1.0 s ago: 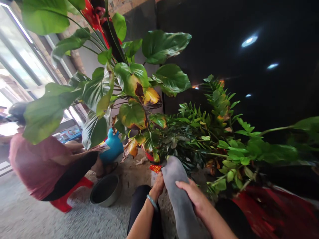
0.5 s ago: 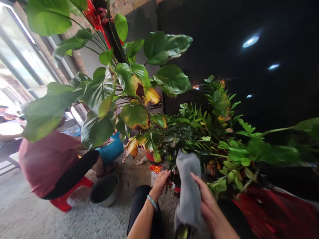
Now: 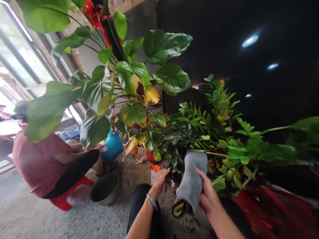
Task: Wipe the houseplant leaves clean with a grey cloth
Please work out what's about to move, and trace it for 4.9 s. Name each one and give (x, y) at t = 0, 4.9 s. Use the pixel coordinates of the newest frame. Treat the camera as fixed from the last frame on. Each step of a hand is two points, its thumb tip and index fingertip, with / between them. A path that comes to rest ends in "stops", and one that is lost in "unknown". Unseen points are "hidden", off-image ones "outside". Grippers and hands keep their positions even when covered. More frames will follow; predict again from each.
grey cloth: (191, 181) (191, 172)
left hand: (170, 166)/(171, 174) (166, 159)/(166, 156)
right hand: (190, 168)/(192, 171) (190, 160)/(190, 164)

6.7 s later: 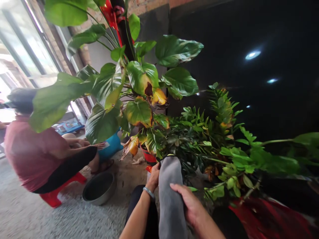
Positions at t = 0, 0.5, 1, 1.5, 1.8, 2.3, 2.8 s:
grey cloth: (171, 196) (174, 195) (176, 196) (192, 169) (194, 198) (176, 201) (171, 189)
left hand: (169, 165)/(167, 163) (171, 167)/(168, 163) (168, 169)/(168, 161) (166, 170)/(166, 160) (166, 170)/(167, 161) (158, 168)/(156, 163) (173, 196)/(174, 189)
right hand: (169, 183)/(171, 184) (170, 182)/(172, 183) (173, 186)/(174, 185) (190, 160)/(193, 161) (194, 180)/(193, 183) (174, 192)/(177, 190) (174, 207)/(169, 184)

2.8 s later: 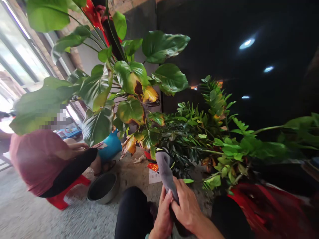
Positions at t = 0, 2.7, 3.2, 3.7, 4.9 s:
grey cloth: (169, 183) hidden (162, 179) (164, 170) (185, 182)
right hand: (173, 200)/(168, 179) (206, 166)/(195, 165) (202, 167)/(194, 165) (204, 167)/(197, 165) unknown

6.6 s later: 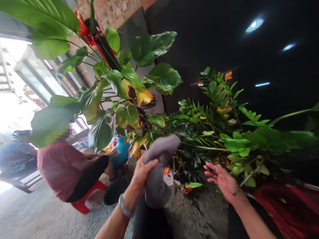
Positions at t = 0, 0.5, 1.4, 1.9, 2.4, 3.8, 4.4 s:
grey cloth: (158, 169) (158, 169) (171, 188) (179, 174) (178, 168) (152, 162) (158, 164)
left hand: (160, 163)/(158, 154) (157, 159)/(157, 154) (176, 176)/(175, 166) (181, 168)/(179, 154) (182, 166)/(180, 153) (155, 156)/(151, 147) (162, 157)/(158, 150)

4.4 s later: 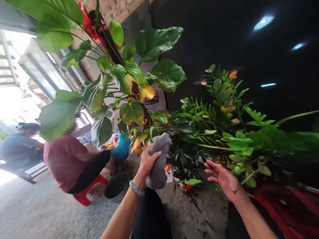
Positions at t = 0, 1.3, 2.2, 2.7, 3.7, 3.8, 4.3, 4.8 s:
grey cloth: (159, 160) (183, 172) (178, 148) (175, 147) (154, 154) (162, 172) (160, 160) (167, 165)
left hand: (163, 154)/(159, 147) (187, 168)/(190, 155) (184, 149)/(181, 138) (179, 151)/(177, 141) (159, 152)/(155, 146) (166, 163)/(163, 157) (163, 156)/(160, 152) (169, 163)/(168, 155)
right hand: (214, 165)/(207, 163) (215, 161)/(206, 164) (212, 163)/(203, 164) (210, 164)/(202, 168) (210, 166)/(202, 169) (210, 165)/(202, 168) (209, 167)/(201, 166) (213, 165)/(204, 166)

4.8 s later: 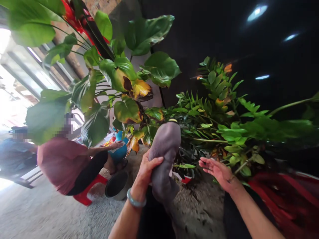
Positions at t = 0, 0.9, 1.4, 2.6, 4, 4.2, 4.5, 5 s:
grey cloth: (164, 160) (180, 164) (181, 171) (147, 144) (173, 175) (187, 166) (175, 150) (179, 138)
left hand: (166, 159)/(165, 151) (183, 163)/(184, 151) (179, 175)/(181, 160) (150, 142)/(146, 139) (176, 167)/(172, 161) (185, 175)/(179, 160) (176, 151)/(171, 142) (181, 142)/(177, 131)

